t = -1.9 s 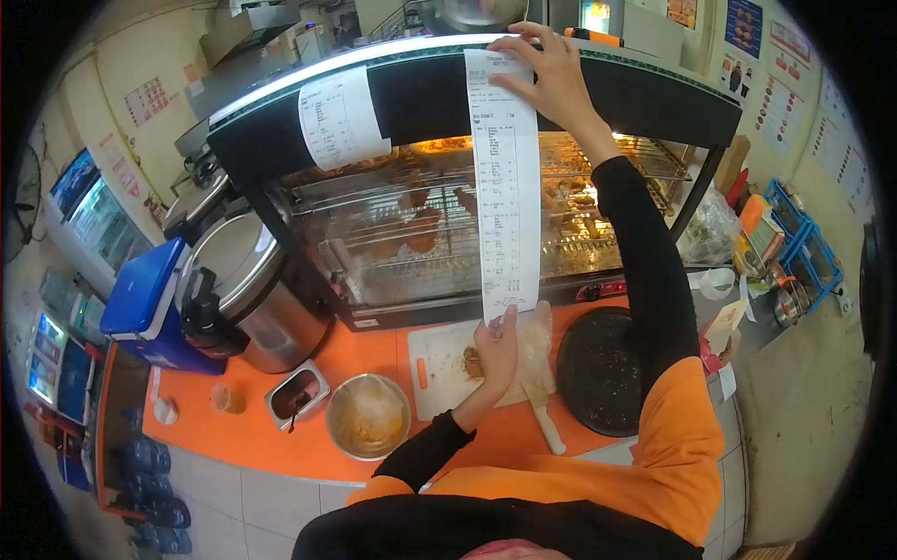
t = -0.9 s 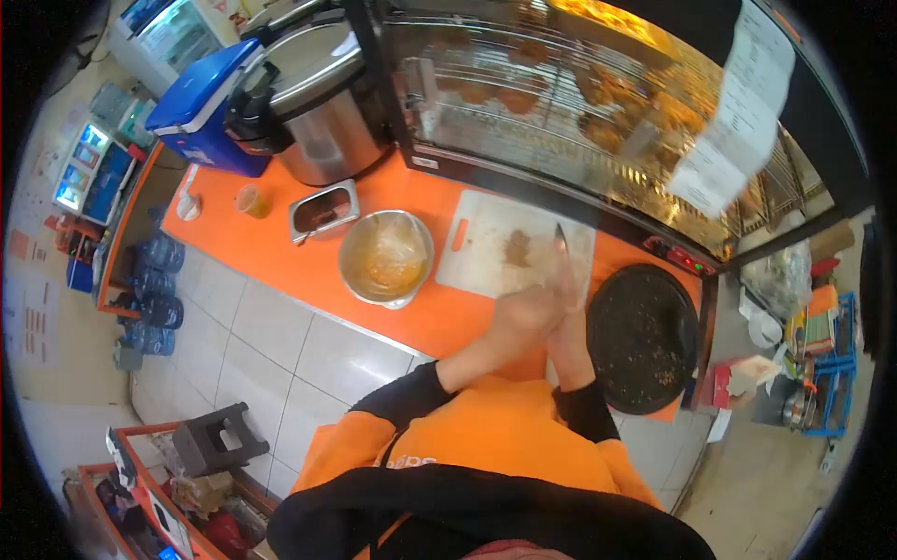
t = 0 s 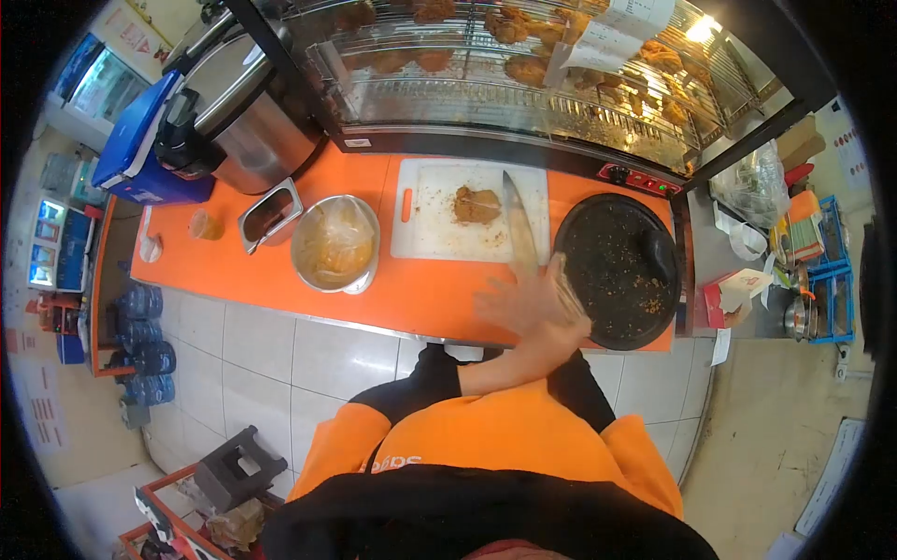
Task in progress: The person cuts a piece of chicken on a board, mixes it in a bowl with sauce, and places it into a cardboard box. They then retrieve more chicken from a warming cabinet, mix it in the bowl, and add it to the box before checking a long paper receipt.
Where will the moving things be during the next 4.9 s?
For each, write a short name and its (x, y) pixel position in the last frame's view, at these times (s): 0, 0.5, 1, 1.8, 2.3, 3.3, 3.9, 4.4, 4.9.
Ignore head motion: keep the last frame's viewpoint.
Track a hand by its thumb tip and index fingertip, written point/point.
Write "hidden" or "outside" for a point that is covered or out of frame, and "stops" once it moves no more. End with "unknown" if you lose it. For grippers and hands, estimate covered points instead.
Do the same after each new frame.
white-handled kitchen knife: (521, 232) (525, 234) (486, 225) (483, 206) (479, 206) (461, 222) (486, 216) (497, 214) (501, 211)
left hand: (570, 334)/(579, 311) (452, 220)/(461, 202) (500, 178)/(517, 172) (491, 171)/(509, 158) (481, 176)/(500, 158) (460, 183)/(486, 162) (486, 184)/(510, 169) (501, 176)/(524, 158) (503, 176)/(527, 167)
right hand: (565, 266)/(507, 258) (520, 291)/(531, 277) (481, 261)/(476, 278) (483, 248)/(483, 260) (480, 252)/(487, 257) (451, 269)/(457, 249) (487, 271)/(495, 254) (496, 278)/(502, 263) (501, 270)/(507, 256)

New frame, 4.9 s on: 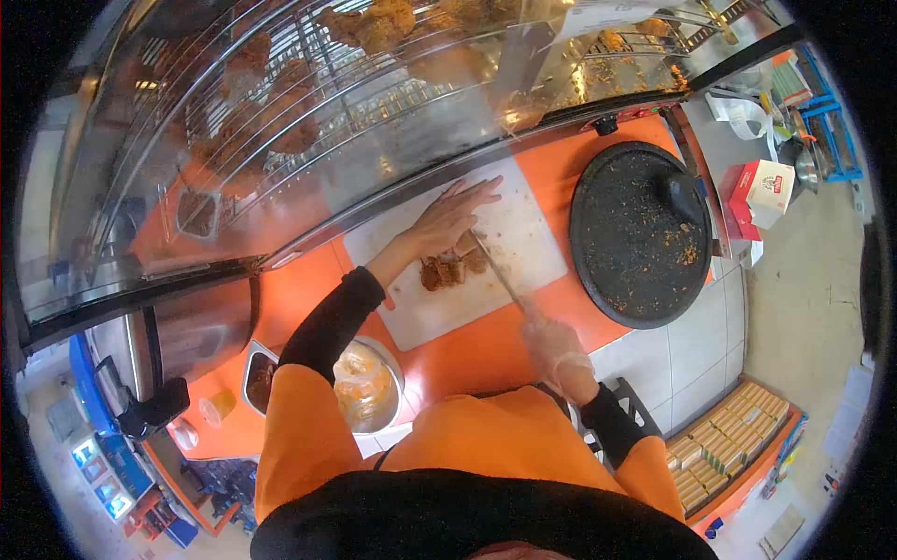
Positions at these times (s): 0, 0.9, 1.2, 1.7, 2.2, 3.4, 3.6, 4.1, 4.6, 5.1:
white-handled kitchen knife: (503, 279) (505, 283) (493, 281) (526, 261) (510, 279) stops
fried chicken piece: (453, 265) (453, 265) (453, 265) (453, 265) (436, 260) (339, 388) stops
small black ladle: (275, 409) (275, 409) (275, 409) (275, 409) (275, 409) (275, 409) (275, 409) (257, 390) (275, 413) (279, 406)
left hand: (478, 217)/(500, 187) (481, 219)/(501, 181) (474, 222)/(495, 190) (257, 387)/(241, 358) (345, 393)/(334, 373) (410, 437)/(389, 428) (405, 442)/(386, 432) (279, 427)/(270, 420) (270, 419)/(263, 413) (269, 418)/(263, 408)
right hand: (531, 331)/(528, 306) (527, 330)/(527, 309) (508, 323)/(510, 305) (536, 314)/(544, 290) (413, 301)/(418, 257) (337, 422)/(324, 413) (304, 433)/(286, 420) (244, 413)/(250, 401) (274, 442)/(267, 430) (285, 447)/(288, 430)

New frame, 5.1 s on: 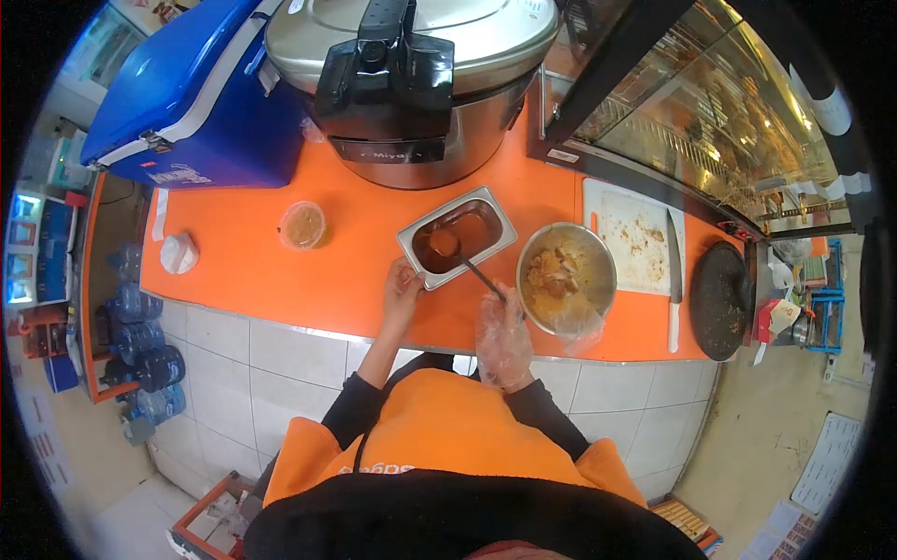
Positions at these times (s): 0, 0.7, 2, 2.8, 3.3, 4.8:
small black ladle: (468, 265) (576, 292) (477, 238) stops
left hand: (422, 274)/(417, 260) (420, 275)/(416, 260) (498, 405)/(468, 380) (596, 323)/(588, 305) (609, 357)/(613, 353) (524, 307)/(517, 274)
right hand: (500, 302)/(502, 288) (601, 329)/(599, 314) (523, 291)/(566, 247) (604, 329)/(593, 315) (622, 315)/(593, 302) (558, 289)/(547, 267)

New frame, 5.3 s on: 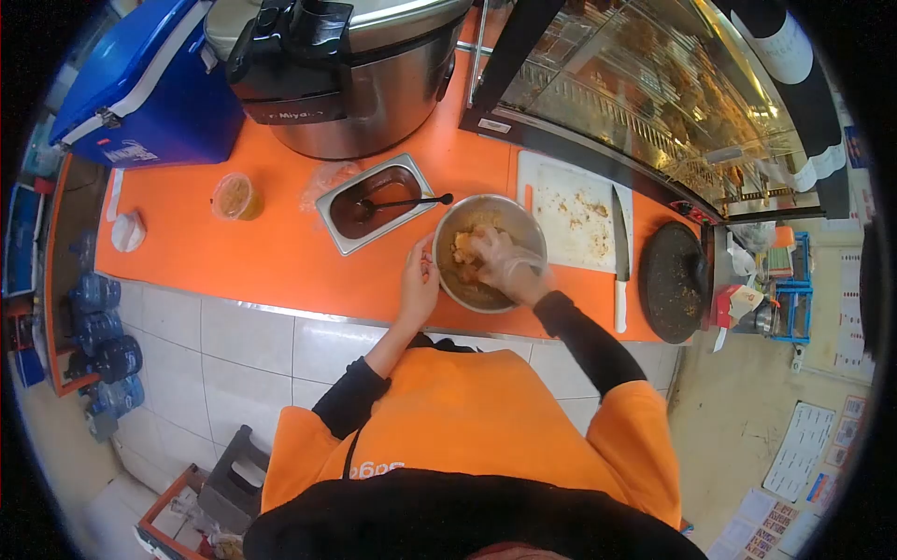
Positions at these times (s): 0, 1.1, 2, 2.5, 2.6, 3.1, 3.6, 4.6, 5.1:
fried chicken piece: (475, 248) (476, 260) (469, 258) (475, 257) (471, 251) (476, 269) hidden hidden hidden
left hand: (434, 265)/(433, 235) (432, 261)/(436, 231) (433, 261)/(439, 232) (433, 259)/(438, 230) (434, 258)/(441, 231) (434, 258)/(438, 231) (518, 316)/(512, 282) (647, 422)/(647, 414) (661, 443)/(661, 436)
right hand: (486, 267)/(464, 238) (499, 269)/(479, 231) (483, 272)/(482, 233) (503, 275)/(491, 247) (492, 274)/(484, 245) (492, 268)/(487, 234) (539, 296)/(519, 284) (619, 487)/(618, 487) (622, 538)/(623, 543)

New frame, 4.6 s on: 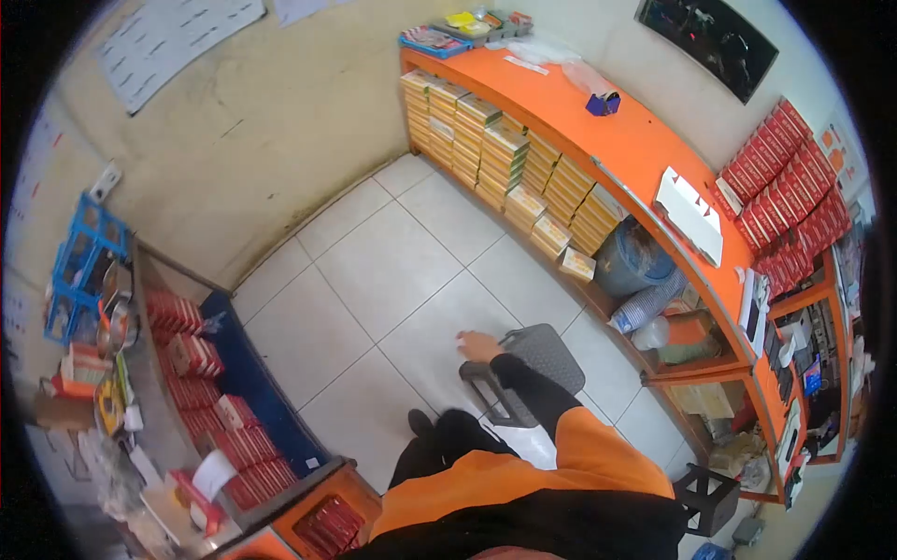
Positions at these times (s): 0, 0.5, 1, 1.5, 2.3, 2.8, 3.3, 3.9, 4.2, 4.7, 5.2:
white and orange cardboard food box: (506, 137) (497, 107) (479, 123) (372, 511) hidden hidden hidden hidden hidden hidden hidden
left hand: (375, 515)/(365, 508) (352, 362)/(344, 363) (403, 372)/(394, 376) (414, 490)/(422, 512) outside/(612, 558) outside/(601, 554) outside outside unknown
right hand: (458, 352)/(458, 339) (499, 152)/(504, 140) (489, 161)/(493, 151) (415, 469)/(407, 483) unknown

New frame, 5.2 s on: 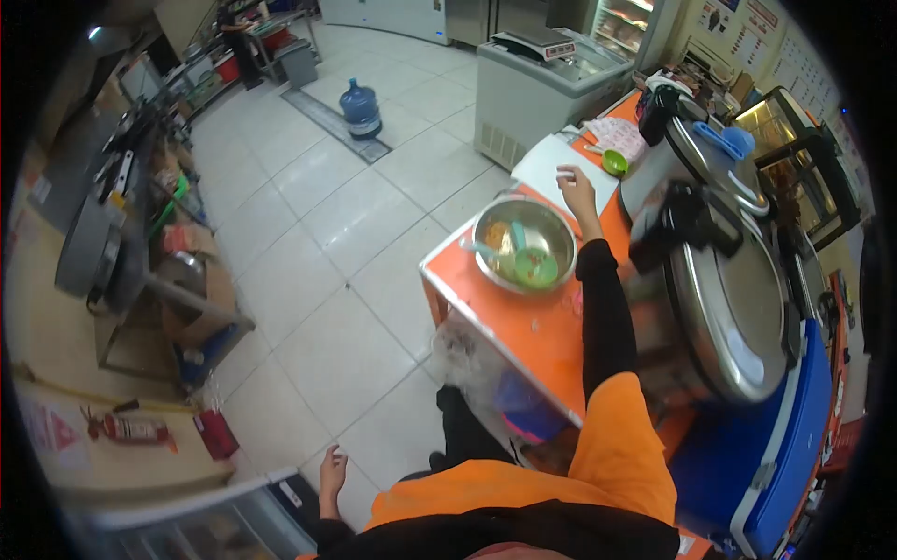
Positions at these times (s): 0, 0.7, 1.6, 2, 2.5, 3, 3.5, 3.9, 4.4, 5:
white sheet of wrapping paper: (561, 174) (561, 174) (572, 169) (576, 151) (552, 277) outside outside outside outside (768, 523)
left hand: (347, 460)/(339, 449) (423, 204)/(426, 200) (551, 178)/(550, 176) (560, 203)/(567, 191) (558, 234)/(574, 245) outside/(649, 559) outside outside outside (788, 511)/(782, 519)
right hand: (556, 180)/(559, 173) (573, 201)/(578, 203) (571, 194)/(574, 200) (594, 175)/(597, 177) (572, 351)/(575, 340) outside outside outside outside (762, 527)/(752, 525)

